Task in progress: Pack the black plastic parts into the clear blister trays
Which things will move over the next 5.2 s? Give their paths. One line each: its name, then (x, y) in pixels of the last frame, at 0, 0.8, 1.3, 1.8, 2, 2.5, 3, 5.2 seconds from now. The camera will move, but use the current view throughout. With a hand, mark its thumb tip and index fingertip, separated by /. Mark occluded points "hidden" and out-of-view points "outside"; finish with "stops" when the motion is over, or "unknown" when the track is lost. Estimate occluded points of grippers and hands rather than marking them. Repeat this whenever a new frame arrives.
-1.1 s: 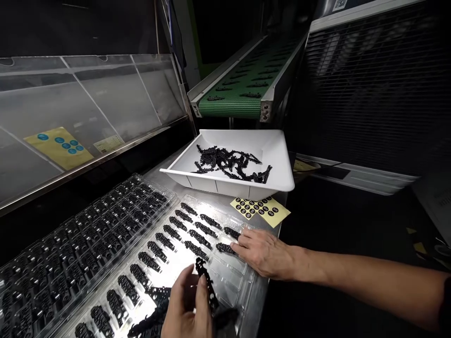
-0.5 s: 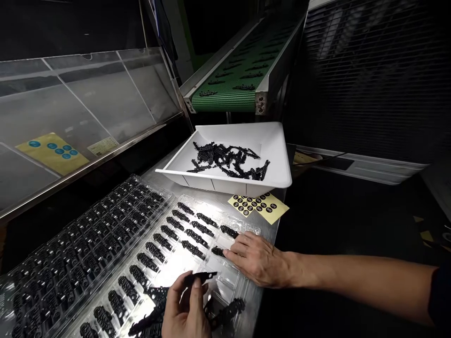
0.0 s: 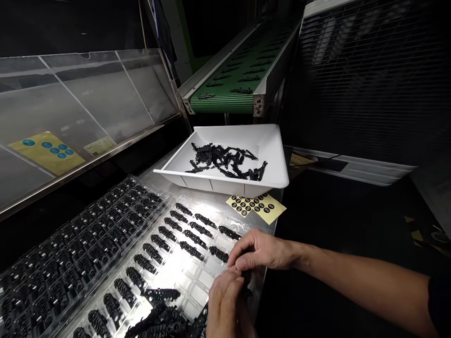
black plastic part: (243, 270) (220, 240) (223, 243) (219, 253) (224, 250) stops
black plastic part: hidden hidden hidden hidden hidden (196, 258) (178, 260) (179, 269)
black plastic part: hidden hidden hidden hidden (169, 296) (161, 268) (172, 272) (161, 289)
left hand: (233, 293)/(238, 279) (200, 266)/(198, 257) (217, 263)/(221, 265) (187, 288)/(179, 272) (157, 297)/(162, 290) (157, 277)/(163, 277) (176, 280)/(177, 266) unknown
right hand: (233, 261)/(226, 261) (227, 248)/(225, 246) (229, 247)/(227, 249) (223, 265)/(221, 264) outside/(206, 325) (195, 261)/(193, 258) (185, 269)/(188, 265) (212, 301)/(205, 286)

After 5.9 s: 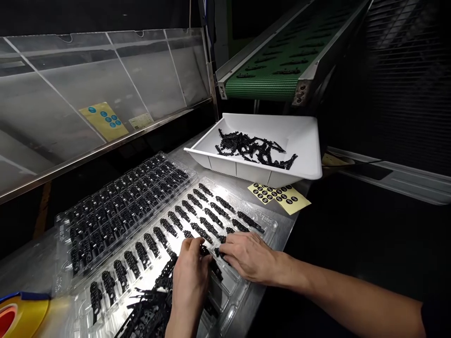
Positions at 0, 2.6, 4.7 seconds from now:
left hand: (205, 256)/(207, 244) outside outside
right hand: (227, 258)/(227, 259) (163, 317)/(163, 316) outside

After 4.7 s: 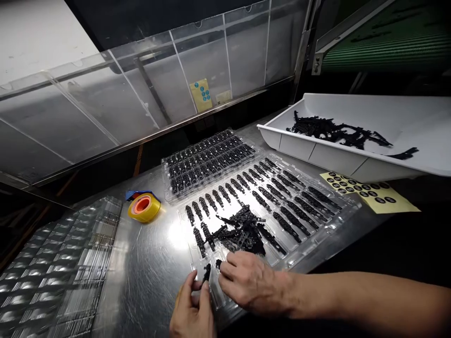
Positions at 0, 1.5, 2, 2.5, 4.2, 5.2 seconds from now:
black plastic part: hidden (260, 193) (250, 197) (255, 200) stops
left hand: (203, 280)/(194, 273) (231, 240)/(235, 234) (255, 230)/(254, 222) (261, 235)/(262, 226) (272, 236)/(273, 250) (268, 232)/(264, 229)
right hand: (228, 284)/(230, 286) (265, 194)/(263, 196) (251, 209)/(257, 210) (265, 208)/(265, 210) (293, 210)/(284, 195) (300, 232)/(286, 213)

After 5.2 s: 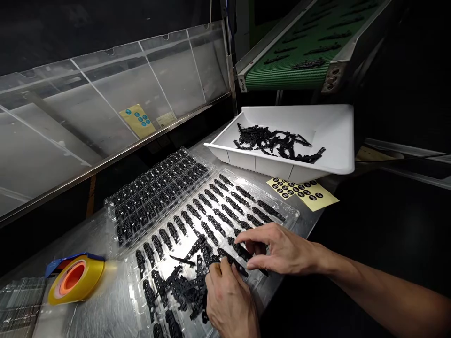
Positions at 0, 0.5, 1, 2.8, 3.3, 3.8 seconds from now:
left hand: (227, 266)/(226, 260) (223, 270)/(223, 257) (189, 294)/(183, 279) unknown
right hand: (248, 268)/(235, 246) (242, 263)/(229, 241) (163, 264)/(159, 250) (191, 335)/(185, 325) outside/(174, 327) (178, 316)/(186, 302)

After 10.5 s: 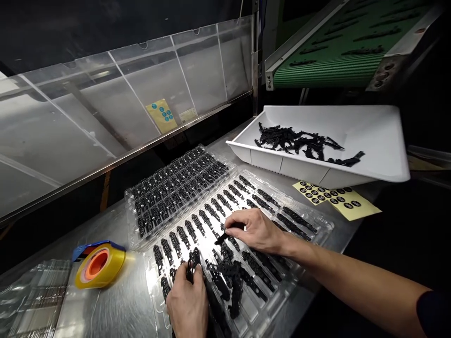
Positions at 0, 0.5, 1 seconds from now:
bunch of black plastic parts: (192, 266) (196, 261) (215, 259)
left hand: (196, 264)/(193, 266) (200, 257)/(195, 252) (226, 258)/(214, 250)
right hand: (228, 230)/(224, 232) (236, 230)/(233, 232) (239, 229)/(235, 228)

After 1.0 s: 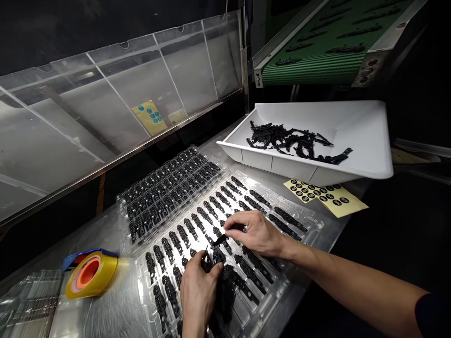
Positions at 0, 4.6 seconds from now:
right hand: (227, 232)/(223, 232) (223, 295)/(227, 285)

